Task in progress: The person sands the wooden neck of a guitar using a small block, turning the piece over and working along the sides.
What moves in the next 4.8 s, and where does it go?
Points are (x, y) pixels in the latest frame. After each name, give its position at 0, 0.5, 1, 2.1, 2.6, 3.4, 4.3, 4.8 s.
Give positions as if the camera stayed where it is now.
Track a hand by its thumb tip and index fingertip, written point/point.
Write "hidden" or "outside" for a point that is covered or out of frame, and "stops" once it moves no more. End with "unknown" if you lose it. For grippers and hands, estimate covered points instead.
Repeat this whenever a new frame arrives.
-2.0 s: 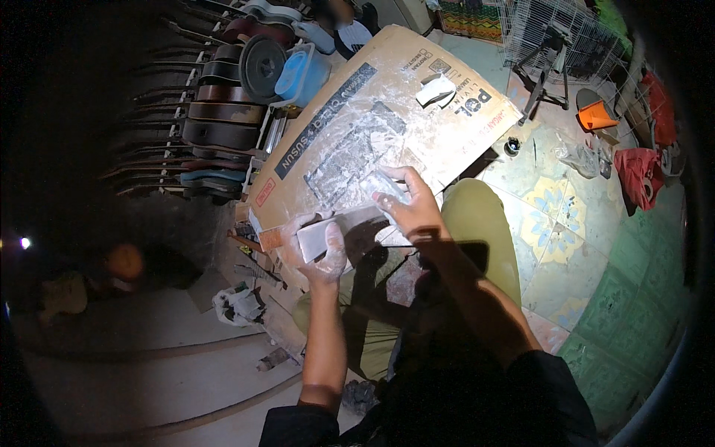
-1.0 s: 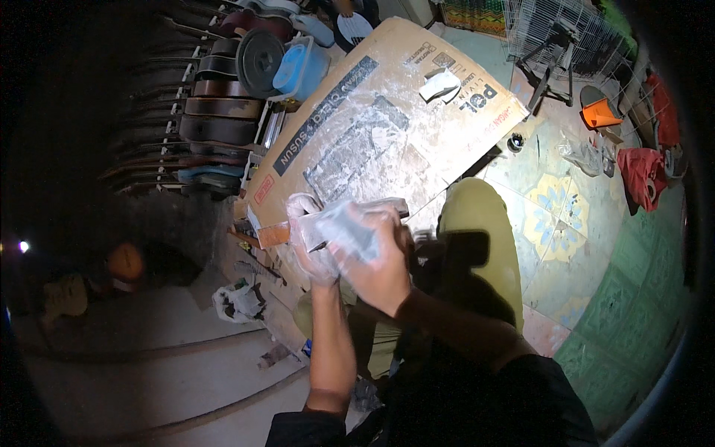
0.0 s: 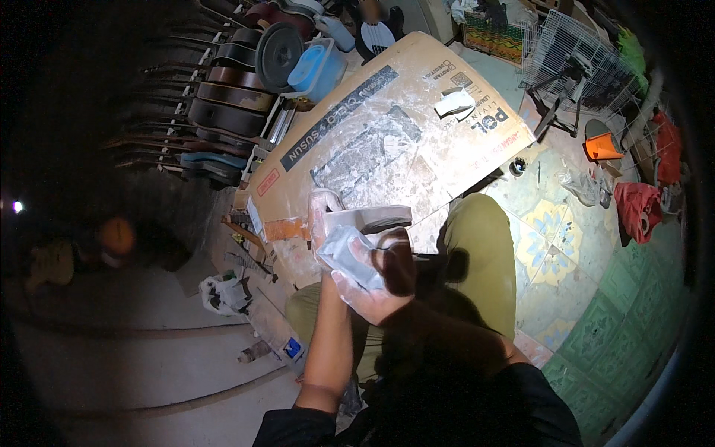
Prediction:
carved wooden guitar piece: (349, 219) (353, 215) (342, 221) (356, 223) (347, 223) (309, 230) stops
small gray sanding block: (346, 255) (352, 251) (358, 236) (356, 259) (366, 239) (363, 217) (353, 201) (367, 213)
left hand: (339, 221)/(332, 200) (330, 216)/(347, 208) (328, 231)/(336, 221) (350, 232)/(328, 201) (327, 216)/(340, 206) (365, 258)/(365, 236) (354, 211)/(362, 204) (344, 211)/(361, 204)
right hand: (342, 265)/(355, 232) (346, 258)/(357, 228) (349, 249)/(366, 219) (360, 248)/(374, 226) (364, 235)/(384, 207) (363, 249)/(362, 215) (386, 240)/(333, 216) (380, 235)/(351, 201)

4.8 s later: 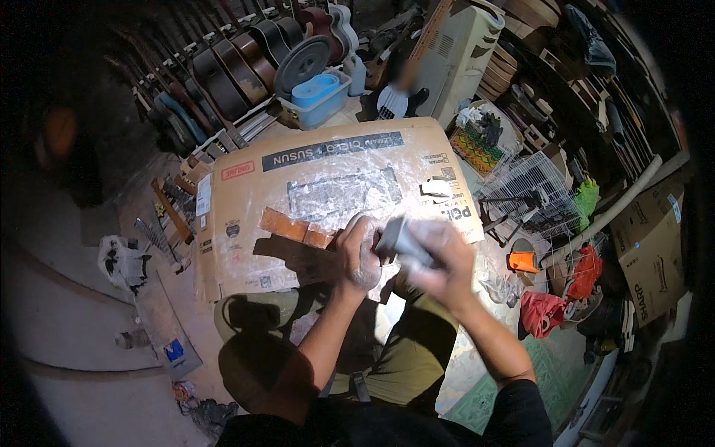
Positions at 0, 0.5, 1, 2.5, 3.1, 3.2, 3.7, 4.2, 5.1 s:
carved wooden guitar piece: (322, 237) (315, 232) (350, 234) (343, 249) (282, 222) (269, 222) (249, 227) (253, 223) (344, 261)
small gray sanding block: (407, 242) (389, 248) (400, 229) (322, 290) (322, 278) (316, 276) (308, 276) (319, 263) (366, 273)
left hand: (375, 234)/(374, 234) (363, 223)/(365, 227) (368, 234)/(350, 220) (350, 238)/(340, 226) (255, 198)/(231, 182) (209, 193)/(204, 181) (225, 215)/(183, 213) (226, 225)/(209, 196) (346, 281)/(331, 260)
right hand: (403, 264)/(406, 229) (378, 256)/(408, 231) (400, 228)/(403, 222) (315, 297)/(346, 247) (317, 284)/(345, 240) (313, 284)/(337, 237) (307, 287)/(320, 243) (315, 272)/(331, 234) (358, 283)/(372, 255)

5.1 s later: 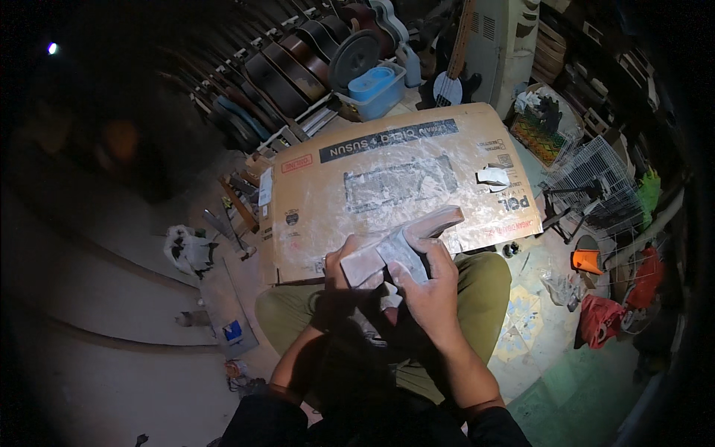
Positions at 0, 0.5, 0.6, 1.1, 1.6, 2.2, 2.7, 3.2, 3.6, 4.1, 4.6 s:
carved wooden guitar piece: (385, 246) (380, 254) (379, 252) (381, 250) (382, 254) (383, 256) (382, 254) (389, 251) (386, 258) stops
small gray sanding block: (402, 257) (380, 298) (399, 274) (401, 273) (401, 293) (397, 305) (396, 276) (456, 209) (424, 238) (419, 241) (427, 231)
left hand: (386, 265)/(374, 245) (380, 281)/(370, 260) (383, 281)/(374, 257) (386, 282)/(374, 258) (388, 291)/(375, 265) (387, 292)/(376, 265) (386, 289)/(371, 268) (369, 293)/(371, 270) (365, 274)/(375, 265) (370, 289)/(367, 270) (370, 298)/(363, 282)
right hand: (393, 267)/(409, 239) (378, 310)/(387, 275) (388, 302)/(400, 268) (388, 300)/(400, 269) (386, 315)/(396, 282) (384, 324)/(391, 292) (391, 288)/(401, 260) (442, 222)/(453, 206) (432, 235)/(441, 216) (429, 244)/(438, 221) (430, 237)/(439, 220)

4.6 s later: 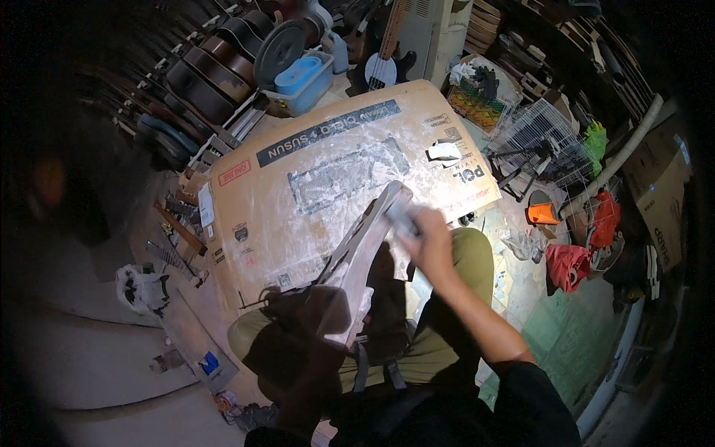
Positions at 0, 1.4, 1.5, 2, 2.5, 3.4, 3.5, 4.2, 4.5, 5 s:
carved wooden guitar piece: (357, 259) (355, 250) (356, 242) (305, 220) (307, 220) (303, 218) (302, 219) (305, 211) (299, 208) (292, 208)
small gray sanding block: (402, 221) (394, 203) (418, 182) (388, 182) (390, 185) (393, 185) (393, 186) (392, 188) (393, 190) (385, 193)
left hand: (352, 299)/(340, 284) (352, 287)/(341, 277) (345, 284)/(334, 272) (287, 220)/(259, 204) (225, 213)/(231, 208) (360, 234)/(357, 200) (373, 237)/(372, 201) (323, 237)/(301, 207) (342, 238)/(329, 202) (346, 235)/(320, 206)
right hand: (407, 226)/(413, 208) (395, 221)/(401, 203) (411, 190)/(419, 175) (379, 189)/(389, 167) (383, 193)/(394, 167) (387, 193)/(399, 169) (386, 193)/(399, 169) (385, 195)/(400, 173) (386, 198)/(401, 178) (377, 203)/(392, 180)

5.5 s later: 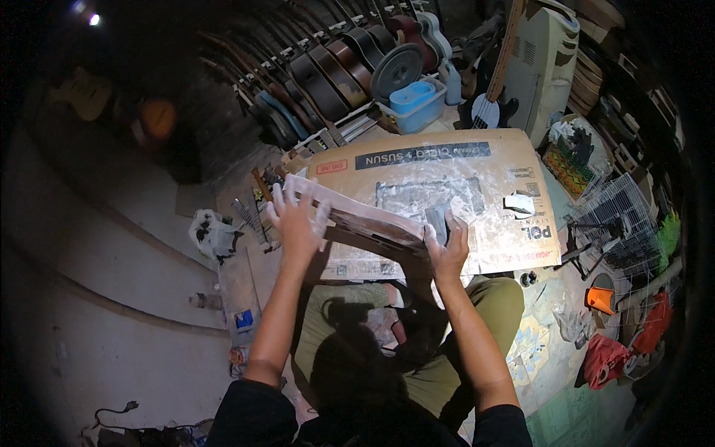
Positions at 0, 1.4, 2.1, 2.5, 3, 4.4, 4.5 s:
carved wooden guitar piece: (357, 218) (333, 251) (337, 262) (387, 253) (378, 242) (389, 253) (386, 253)
small gray sanding block: (439, 221) (397, 245) (408, 255) (482, 224) (480, 222) (483, 232) (483, 234)
left hand: (326, 206)/(307, 184) (290, 234)/(271, 234) (271, 257)/(264, 258) (321, 230)/(307, 227) (412, 253)/(407, 228) (384, 276)/(366, 248) (365, 270)/(349, 243)
right hand: (428, 230)/(447, 212) (387, 254)/(403, 232) (401, 256)/(414, 243) (482, 220)/(485, 217) (472, 219)/(486, 213) (473, 232)/(488, 224) (474, 233)/(489, 225)

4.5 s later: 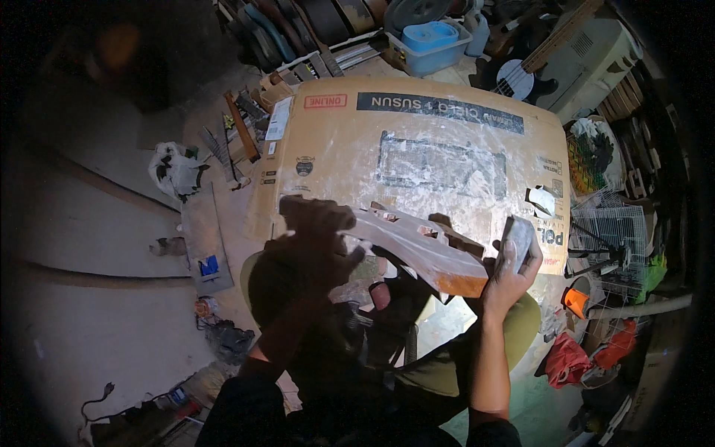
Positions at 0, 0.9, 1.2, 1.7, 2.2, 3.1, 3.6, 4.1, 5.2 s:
carved wooden guitar piece: (397, 240) (395, 238) (396, 239) (407, 239) (400, 236) (401, 232) (380, 238) (384, 227) (390, 247)
small gray sanding block: (516, 244) (539, 258) (535, 258) (520, 242) (509, 234) (511, 248) (498, 242) (492, 235) (511, 245)
left hand: (364, 253)/(348, 217) (364, 242)/(358, 215) (375, 255)/(372, 225) (399, 273)/(393, 230) (390, 263)/(384, 214) (457, 243)/(454, 207) (463, 245)/(459, 215) (452, 226)/(458, 199) (457, 251)/(459, 222)
right hand: (509, 242)/(524, 234) (535, 258)/(549, 252) (532, 256)/(544, 251) (513, 238)/(528, 231) (502, 231)/(519, 223) (506, 250)/(527, 236) (493, 250)/(513, 242) (470, 236)/(494, 232) (502, 249)/(522, 237)

